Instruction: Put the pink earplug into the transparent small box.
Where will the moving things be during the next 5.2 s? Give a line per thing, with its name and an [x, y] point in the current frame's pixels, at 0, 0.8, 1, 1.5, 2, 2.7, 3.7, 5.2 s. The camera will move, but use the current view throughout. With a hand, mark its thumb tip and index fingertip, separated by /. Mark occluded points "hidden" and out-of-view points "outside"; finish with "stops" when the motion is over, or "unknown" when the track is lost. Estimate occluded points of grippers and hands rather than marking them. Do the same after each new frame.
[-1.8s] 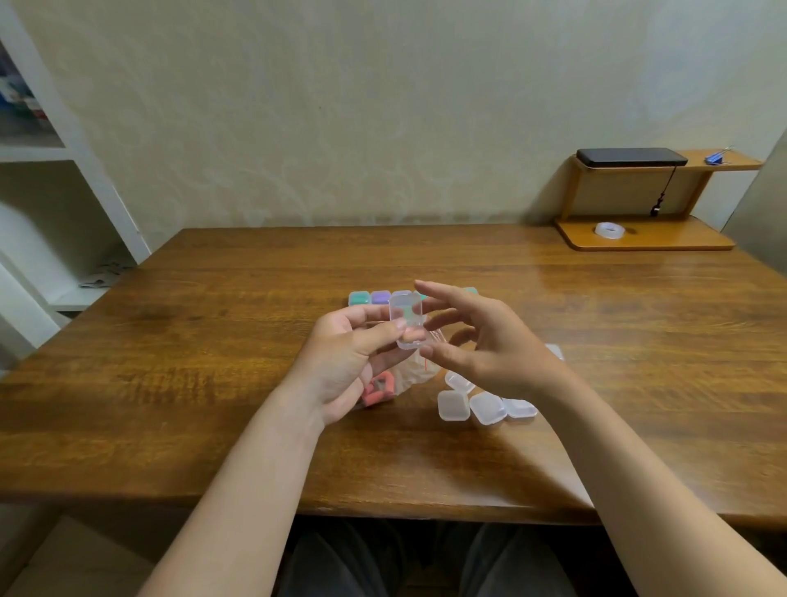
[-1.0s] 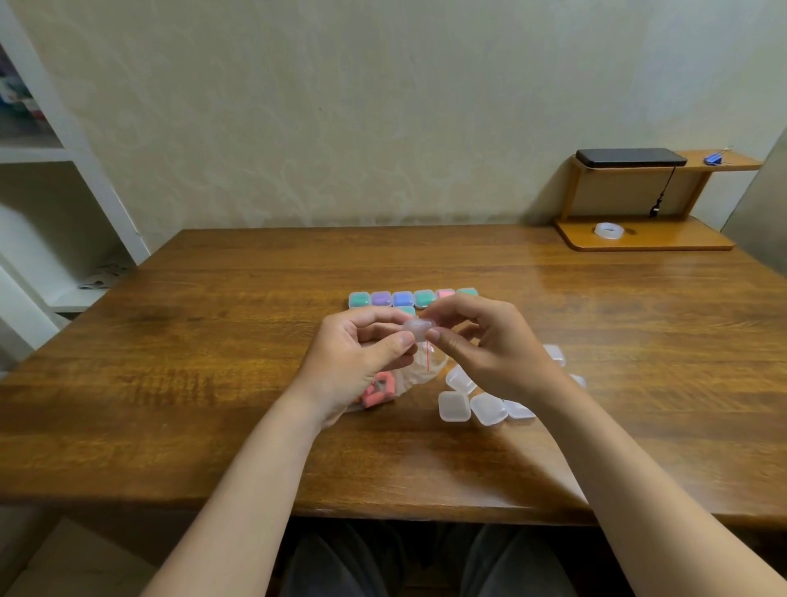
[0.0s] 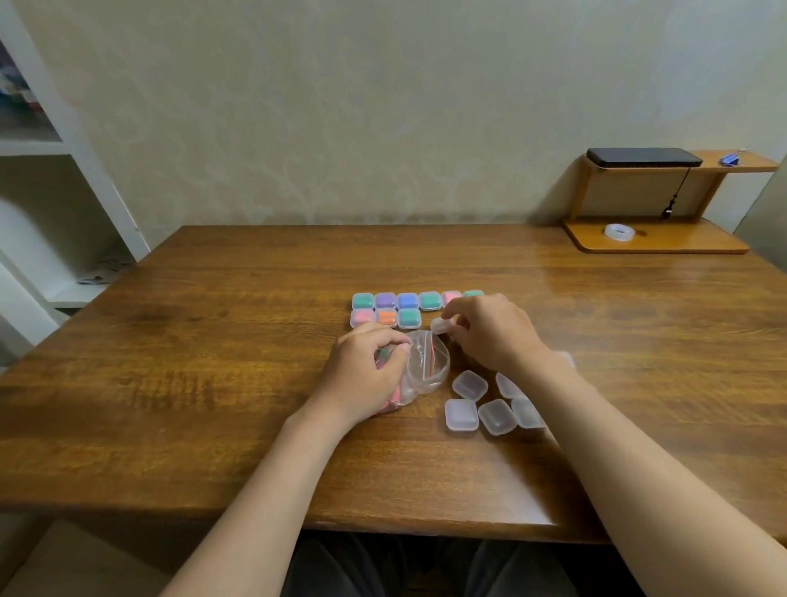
small transparent hinged box: [470, 385] [470, 385] [470, 385] [470, 385] [465, 390] [456, 353] [445, 341] [413, 336]
left hand: [401, 341]/[412, 337] [404, 354]/[411, 351] [403, 355]/[411, 352] [404, 356]/[413, 350] [406, 355]/[415, 349] [433, 349]/[432, 336] [442, 347]/[444, 326] [384, 310]/[396, 304]
right hand: [447, 320]/[440, 310] [451, 324]/[433, 305] [451, 324]/[432, 304] [469, 331]/[450, 326] [450, 380]/[458, 368] [463, 353]/[466, 338] [455, 348]/[452, 324] [438, 341]/[433, 311]

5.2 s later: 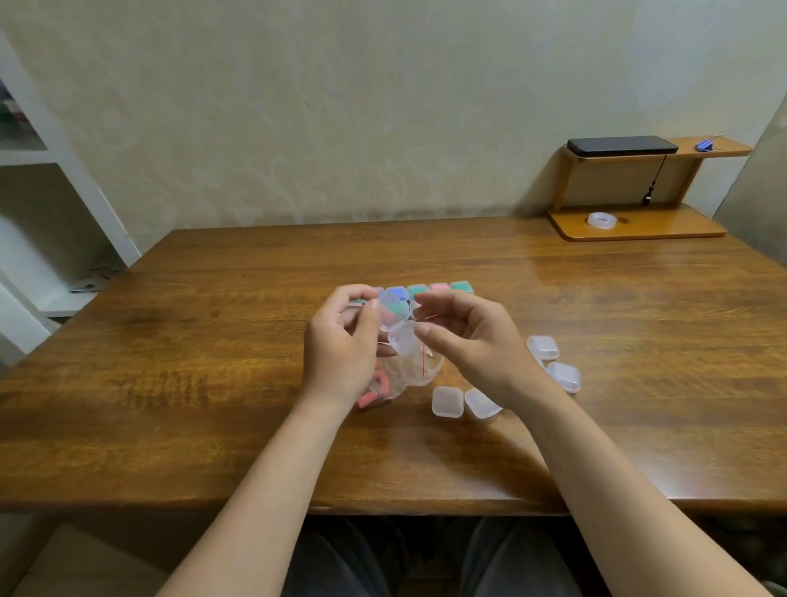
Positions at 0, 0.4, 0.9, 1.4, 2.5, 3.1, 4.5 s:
small transparent hinged box: [398, 325] [357, 339] [359, 345] [361, 347] [385, 337] [378, 328] [355, 347]
pink foam earplug: hidden hidden hidden hidden [402, 332] [390, 337] [362, 348]
clear zip bag of earplugs: [398, 374] [384, 368] [373, 372] [367, 374] [395, 372] [395, 372] [373, 371]
left hand: [370, 302]/[380, 295] [344, 335]/[350, 308] [343, 343]/[343, 314] [345, 344]/[344, 315] [371, 338]/[366, 305] [391, 335]/[371, 307] [359, 343]/[336, 321]
right hand: [423, 329]/[418, 301] [427, 357]/[429, 360] [401, 367]/[396, 371] [389, 375]/[398, 377] [410, 323]/[416, 330] [398, 329]/[405, 333] [397, 368]/[410, 370]

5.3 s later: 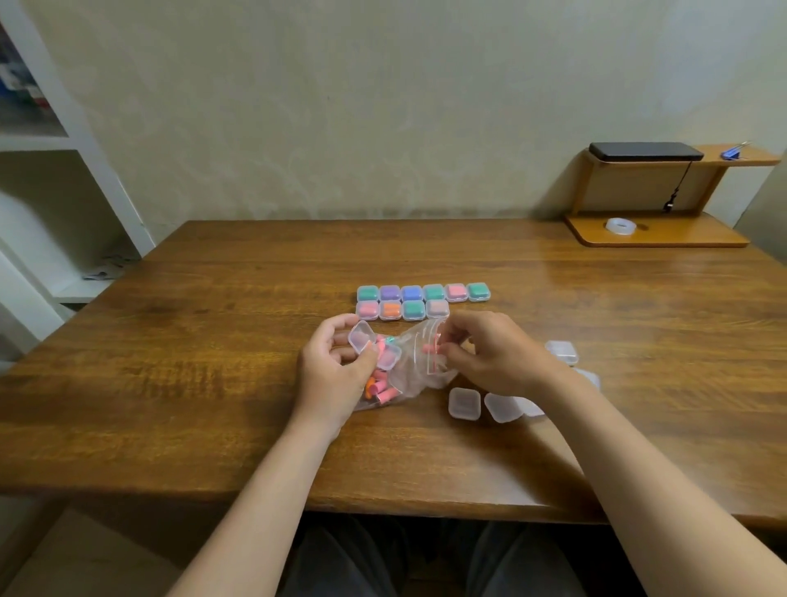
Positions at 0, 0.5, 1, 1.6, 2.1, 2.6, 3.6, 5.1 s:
small transparent hinged box: [375, 347] [400, 334] [441, 329] [452, 335] [456, 332] [447, 323] [460, 332] [468, 314]
pink foam earplug: [380, 346] [402, 330] [448, 327] [458, 334] [460, 330] [453, 323] [460, 332] [467, 311]
pink foam earplug: [432, 348] [463, 327] [467, 331] [475, 340] [473, 342] [468, 328] [466, 336] [468, 316]
clear zip bag of earplugs: [403, 367] [428, 354] stops
left hand: [380, 338]/[362, 313] [403, 329]/[385, 306] [451, 326]/[445, 311] [460, 329]/[450, 313] [458, 336]/[452, 307] [454, 331]/[437, 307] [477, 357]/[459, 297] [382, 333]/[390, 322]
right hand: [443, 346]/[443, 350] [459, 331]/[470, 324] [461, 343]/[459, 316] [471, 355]/[465, 322] [480, 349]/[475, 321] [476, 339]/[474, 312] [476, 339]/[471, 313] [474, 310]/[475, 309]

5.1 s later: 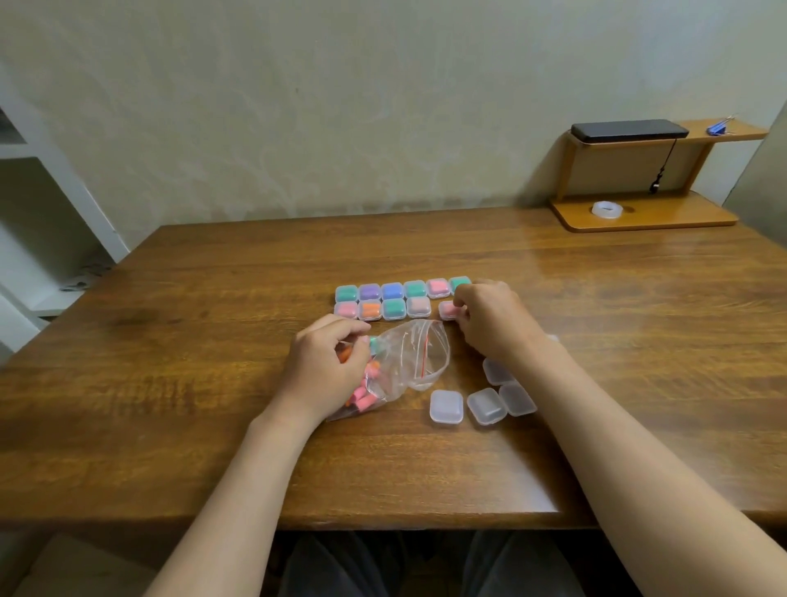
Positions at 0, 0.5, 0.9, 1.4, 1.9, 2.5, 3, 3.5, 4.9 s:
small transparent hinged box: [497, 372] [497, 372] [497, 372] [497, 372] [497, 368] [492, 355] [441, 327] [450, 348] [449, 349]
left hand: [359, 336]/[368, 324] [363, 338]/[371, 328] [369, 337]/[374, 328] [492, 350]/[501, 327] [499, 376]/[500, 351] [492, 361]/[500, 334] [435, 343]/[448, 307] [444, 362]/[458, 326] [449, 358]/[453, 340]
right hand: [456, 306]/[458, 305] [460, 311]/[445, 293] [473, 304]/[458, 295] [536, 315]/[517, 309] [535, 337]/[517, 334] [519, 341]/[503, 340] [514, 341]/[499, 340] [453, 333]/[440, 333] [449, 367]/[435, 326]

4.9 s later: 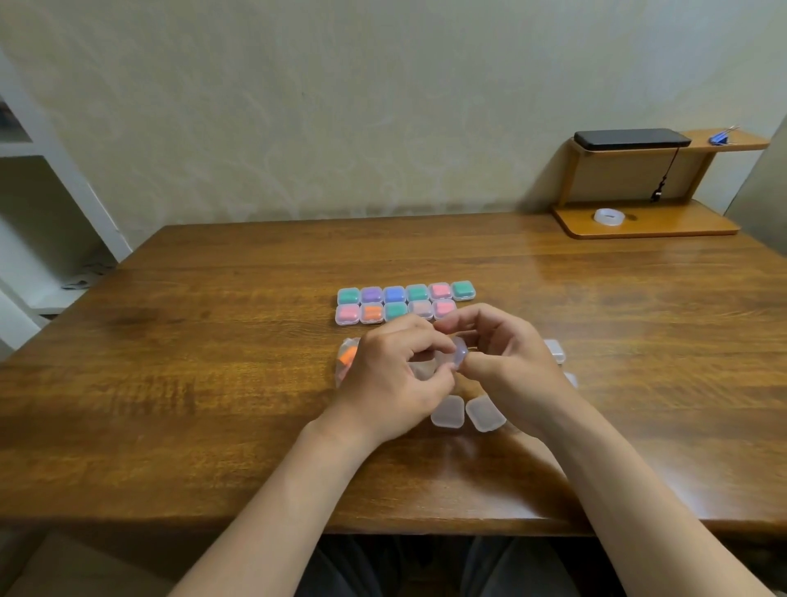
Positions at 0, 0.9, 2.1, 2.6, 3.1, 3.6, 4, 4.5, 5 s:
small transparent hinged box: [451, 353] [402, 314] [330, 333] [335, 337] [336, 338] [337, 339] [341, 341] [337, 334] [354, 331]
clear zip bag of earplugs: [348, 358] [348, 358] [368, 367] [370, 369] [368, 372] [364, 368] [364, 370] [366, 368] [370, 373]
left hand: [451, 362]/[455, 344] [390, 304]/[384, 286] [321, 326]/[314, 314] [324, 331]/[320, 317] [324, 334]/[321, 322] [326, 335]/[322, 323] [332, 338]/[328, 323] [329, 330]/[323, 315] [351, 321]/[344, 307]
right hand: [451, 370]/[438, 329] [418, 341]/[413, 297] [398, 339]/[419, 361] [378, 342]/[394, 360] [383, 360]/[388, 357] [386, 350]/[397, 357] [384, 346]/[395, 351] [382, 349]/[385, 347] [386, 346]/[386, 349]

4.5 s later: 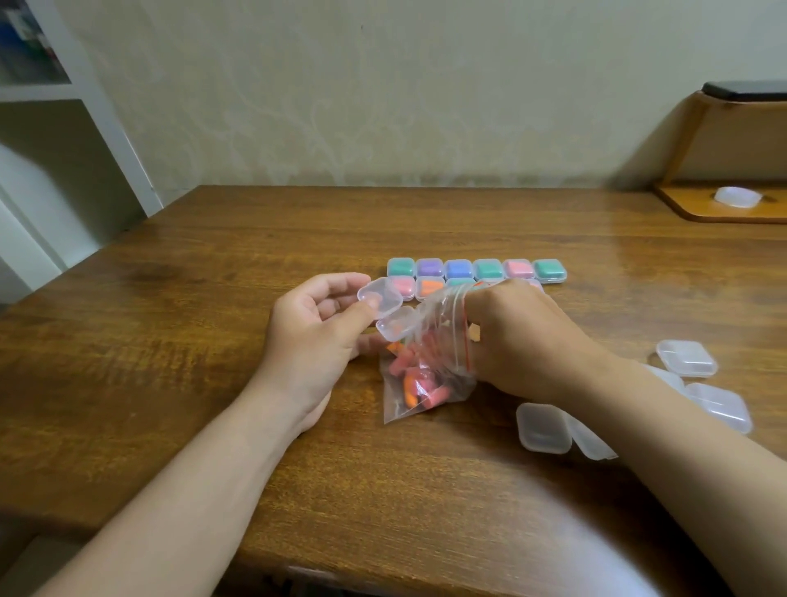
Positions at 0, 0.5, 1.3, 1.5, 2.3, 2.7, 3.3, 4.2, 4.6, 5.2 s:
small transparent hinged box: [389, 309] [411, 307] [425, 309] [428, 310] [427, 313] [423, 312] [412, 312] [410, 310] [409, 310] [434, 345]
pink foam earplug: hidden hidden [495, 271] [449, 296] [431, 325] [429, 325] [422, 320] [419, 318] [417, 318] [439, 350]
clear zip bag of earplugs: [425, 357] [433, 364] [439, 361] [440, 366] [438, 376] [438, 371] [435, 363] [429, 362] [441, 363] [467, 374]
left hand: [379, 302]/[373, 282] [409, 293]/[401, 275] [415, 310]/[410, 274] [414, 312]/[416, 273] [428, 314]/[422, 273] [434, 322]/[417, 274] [420, 316]/[403, 273] [415, 315]/[401, 276] [420, 316]/[399, 276] [434, 344]/[435, 305]
right hand: [446, 334]/[449, 333] [455, 330]/[454, 335] [505, 276]/[491, 266] [465, 297]/[449, 294] [447, 319]/[429, 321] [454, 313]/[429, 313] [491, 324]/[482, 317] [446, 327]/[468, 325] [490, 325]/[453, 305] [504, 337]/[499, 337]

